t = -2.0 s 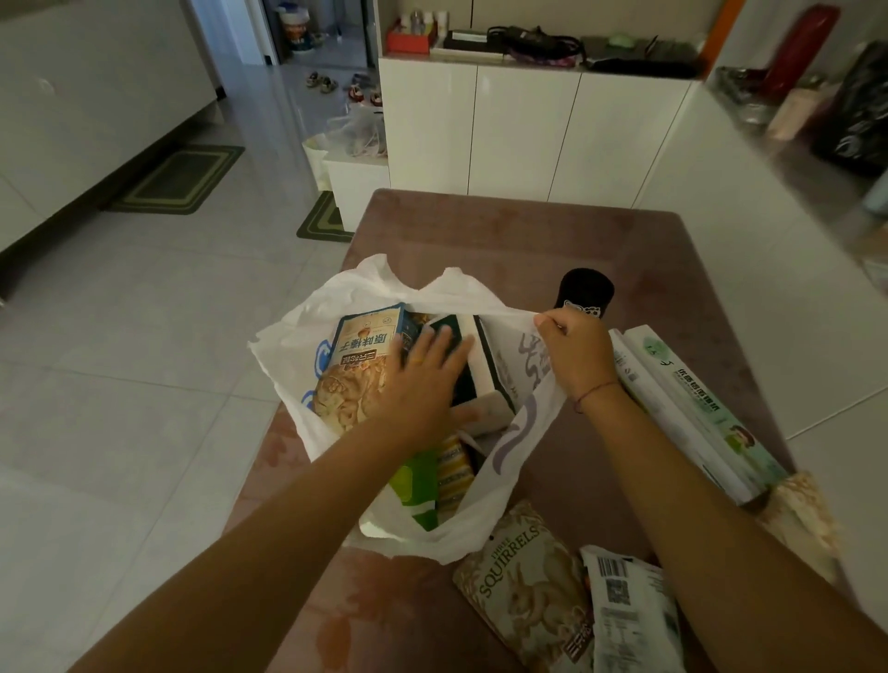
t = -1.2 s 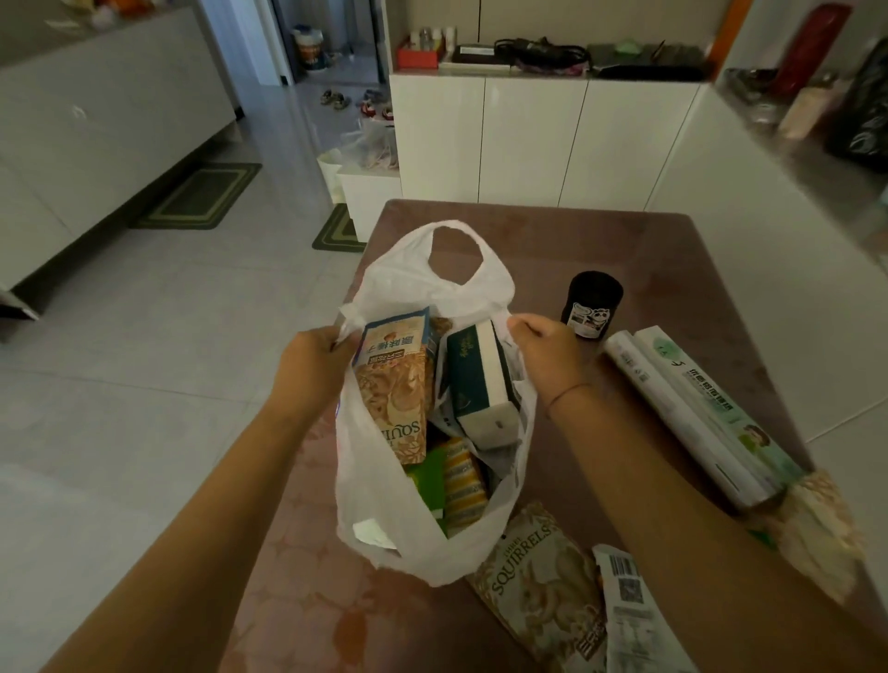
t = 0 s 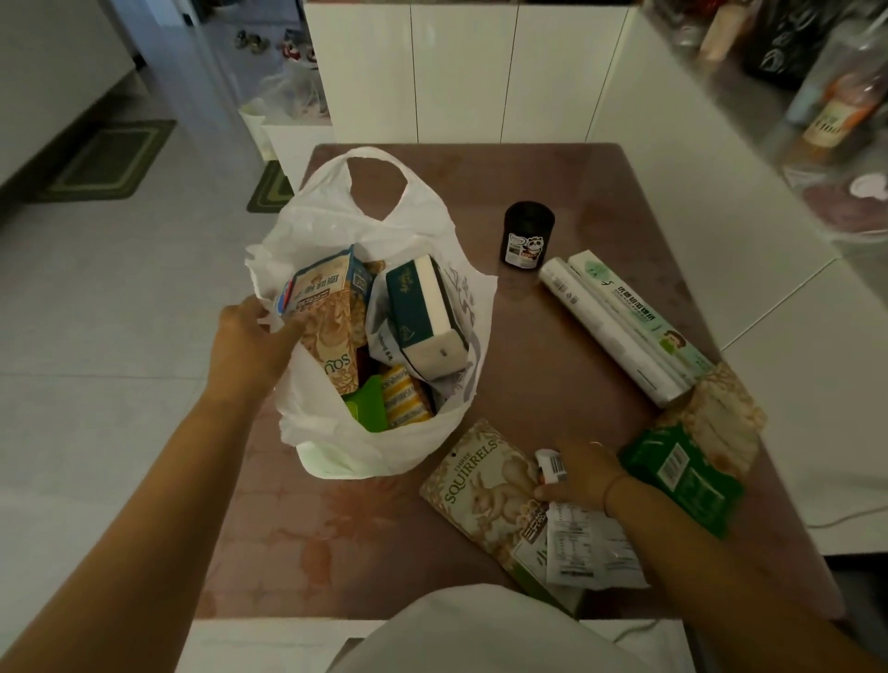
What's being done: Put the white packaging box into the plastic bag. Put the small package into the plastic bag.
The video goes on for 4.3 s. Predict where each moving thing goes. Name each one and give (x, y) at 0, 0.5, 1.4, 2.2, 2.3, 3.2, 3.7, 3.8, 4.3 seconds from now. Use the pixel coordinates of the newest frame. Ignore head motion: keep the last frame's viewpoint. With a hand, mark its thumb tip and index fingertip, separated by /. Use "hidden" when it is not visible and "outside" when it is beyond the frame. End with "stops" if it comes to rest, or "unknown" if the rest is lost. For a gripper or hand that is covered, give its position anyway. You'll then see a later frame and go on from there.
small white packet with barcode: (586, 530) (548, 424) (498, 202) (380, 343) (382, 344) (397, 345) stops
Three Squirrels pouch with green trim: (499, 511) (499, 511) (499, 511) (499, 511) (499, 511) (509, 508) (519, 510) (520, 507) (631, 359)
left hand: (310, 312)/(283, 302) (296, 320)/(294, 298) (334, 344)/(295, 308) (290, 339)/(289, 320) (291, 337)/(289, 320) (399, 503)/(402, 504) (499, 501)/(487, 496) (502, 495)/(494, 491) (569, 317)/(563, 307)
right hand: (531, 491)/(548, 452) (519, 384)/(530, 358) (488, 182)/(504, 163) (364, 365)/(365, 298) (368, 363)/(366, 302) (506, 473)/(525, 454) (534, 473)/(537, 454) (534, 475)/(537, 452) (646, 352)/(673, 354)

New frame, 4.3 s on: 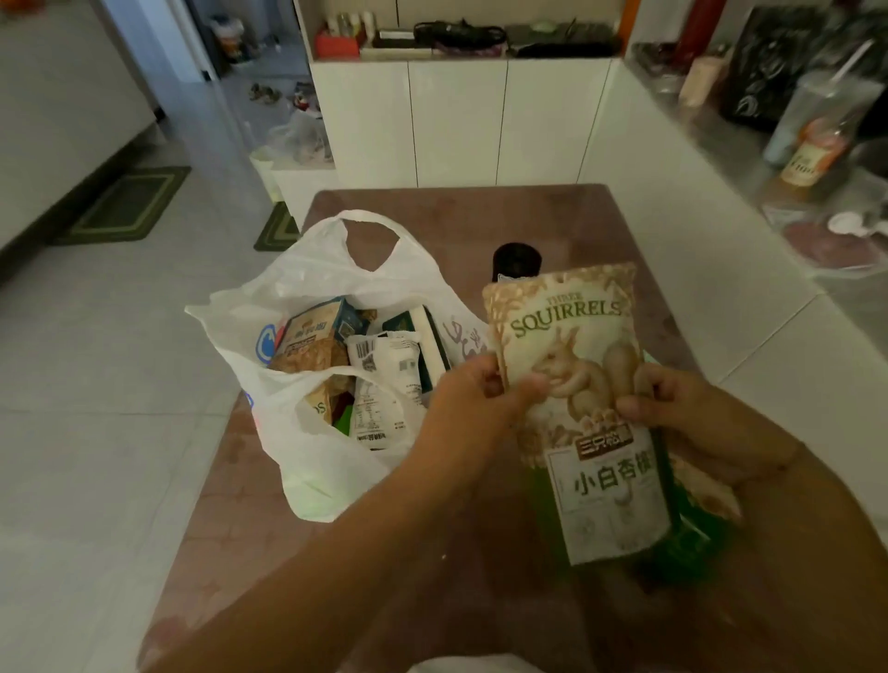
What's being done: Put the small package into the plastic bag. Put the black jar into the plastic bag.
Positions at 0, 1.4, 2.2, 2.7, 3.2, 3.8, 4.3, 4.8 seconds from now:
white plastic shopping bag: (347, 361) (368, 360) (416, 357) (424, 362) (416, 356) (392, 360) (399, 371) (404, 368)
Three Squirrels pouch with green trim: (583, 413) (395, 358) stops
black jar with panda label: (516, 264) (516, 264) (513, 270) (509, 276) (482, 179) (354, 413) (355, 420) (355, 420)
left hand: (535, 367)/(532, 356) (292, 334)/(311, 349) (331, 318)/(314, 335) (331, 329)/(336, 334) (340, 339)/(325, 338) (316, 393)/(321, 376) (305, 362)/(303, 365) (307, 349)/(292, 358)
right hand: (611, 400)/(634, 403) (477, 300)/(454, 300) (497, 276)/(533, 236) (495, 278)/(519, 242) (476, 176)/(506, 128) (358, 423)/(347, 404) (549, 297)/(547, 296) (577, 384)/(610, 357)

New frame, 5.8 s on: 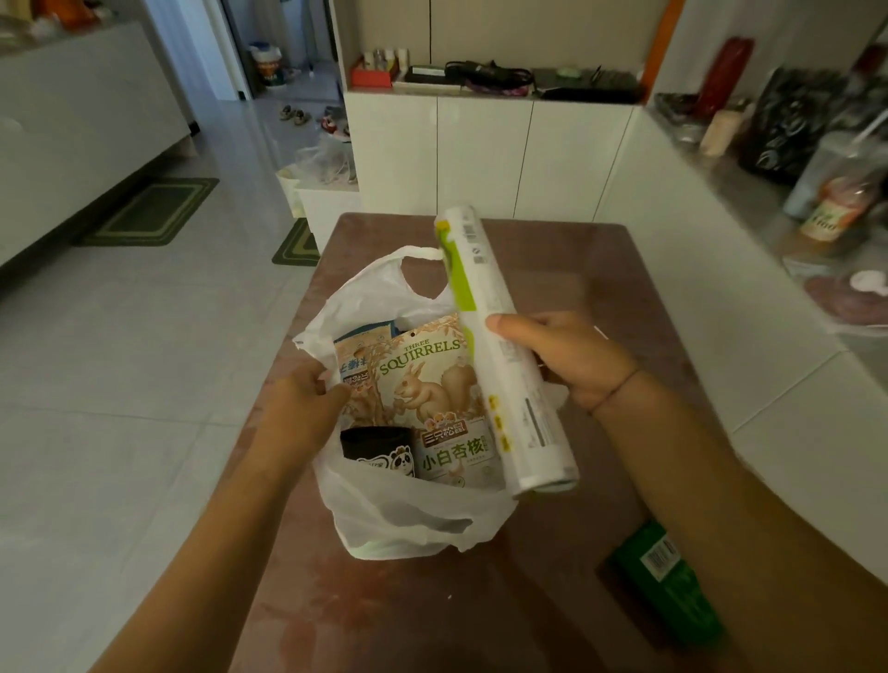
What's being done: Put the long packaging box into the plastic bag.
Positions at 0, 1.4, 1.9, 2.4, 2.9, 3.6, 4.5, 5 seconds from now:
long white wrapped roll: (505, 350) (410, 369) (411, 382) (400, 396) stops
long green and white box: (645, 402) (645, 402) (645, 402) (645, 402) (658, 399) (576, 287) (411, 386) (422, 380)
left hand: (347, 384)/(347, 371) (337, 380)/(344, 353) (340, 375)/(342, 375) (338, 378)/(344, 385) (354, 368)/(340, 380) (327, 350)/(329, 387) (315, 354)/(320, 388) (331, 351)/(328, 360)
right hand: (489, 323)/(489, 343) (393, 352)/(414, 368) (404, 398)/(424, 356) (390, 422)/(417, 378) (586, 389)/(625, 361) (548, 272)/(557, 288) (378, 352)/(397, 321) (409, 336)/(418, 316)

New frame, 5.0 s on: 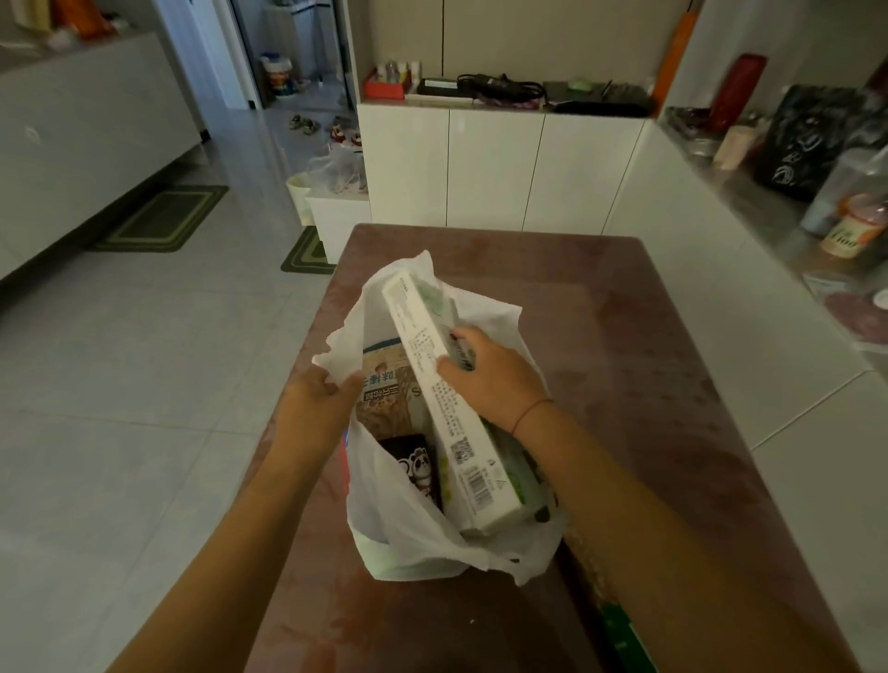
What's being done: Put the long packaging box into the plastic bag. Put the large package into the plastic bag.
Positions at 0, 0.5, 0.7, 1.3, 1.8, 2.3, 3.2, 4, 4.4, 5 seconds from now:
white plastic shopping bag: (444, 427) (442, 451) (442, 454) (432, 435) (443, 435) (454, 431) (447, 428) (438, 436) (444, 436) (434, 439)
long green and white box: (455, 402) (497, 435) (491, 441) (470, 390) (477, 401) (483, 410) (483, 484) stops
large green and tan snack package: (610, 611) (610, 611) (610, 611) (610, 611) (610, 611) (610, 611) (670, 481) (402, 395) (394, 396) (422, 391)
left hand: (359, 370)/(355, 378) (428, 285)/(442, 229) (424, 283)/(432, 269) (405, 236)/(419, 244) (509, 442)/(499, 355) (503, 435)/(495, 353) (350, 350)/(344, 373) (340, 345)/(347, 380) (377, 298)/(322, 263) (436, 256)/(413, 260)
right hand: (439, 355)/(445, 334) (479, 391)/(475, 384) (469, 409)/(475, 386) (453, 372)/(472, 372) (524, 393)/(529, 417) (576, 406)/(580, 390) (649, 409)/(645, 409) (398, 339)/(433, 308) (431, 382)/(454, 345) (492, 522)/(493, 511)

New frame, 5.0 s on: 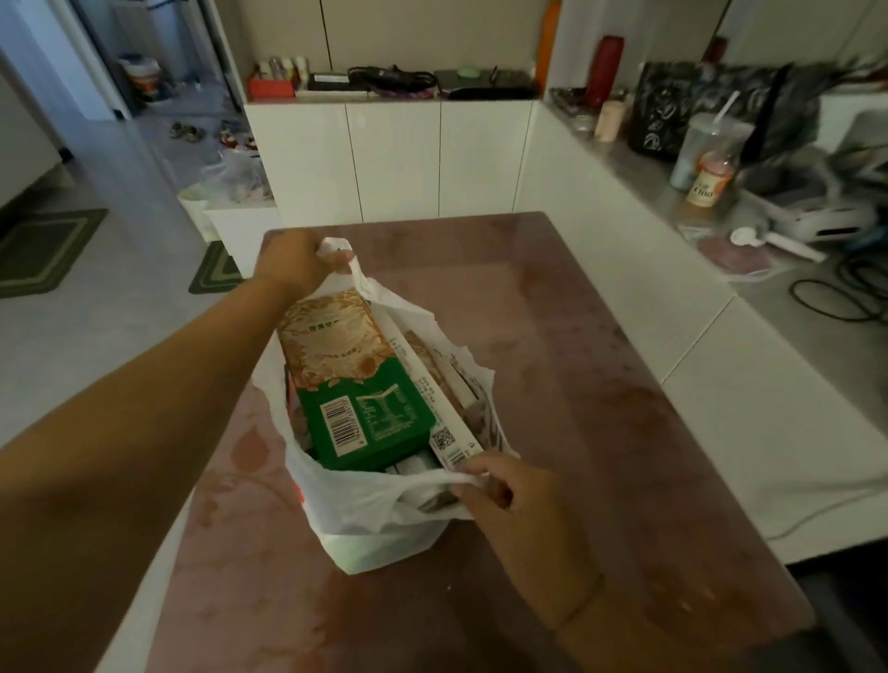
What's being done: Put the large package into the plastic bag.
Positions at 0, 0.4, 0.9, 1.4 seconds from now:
white plastic shopping bag: (382, 423) (387, 429) (446, 394) (451, 405)
large green and tan snack package: (354, 380) (354, 380) (354, 380) (455, 353)
left hand: (353, 248)/(331, 256) (377, 229)/(375, 249) (327, 278)/(342, 303) (390, 325)/(373, 304)
right hand: (447, 482)/(446, 473) (489, 351)/(486, 337) (558, 256)/(550, 227) (479, 351)/(489, 315)

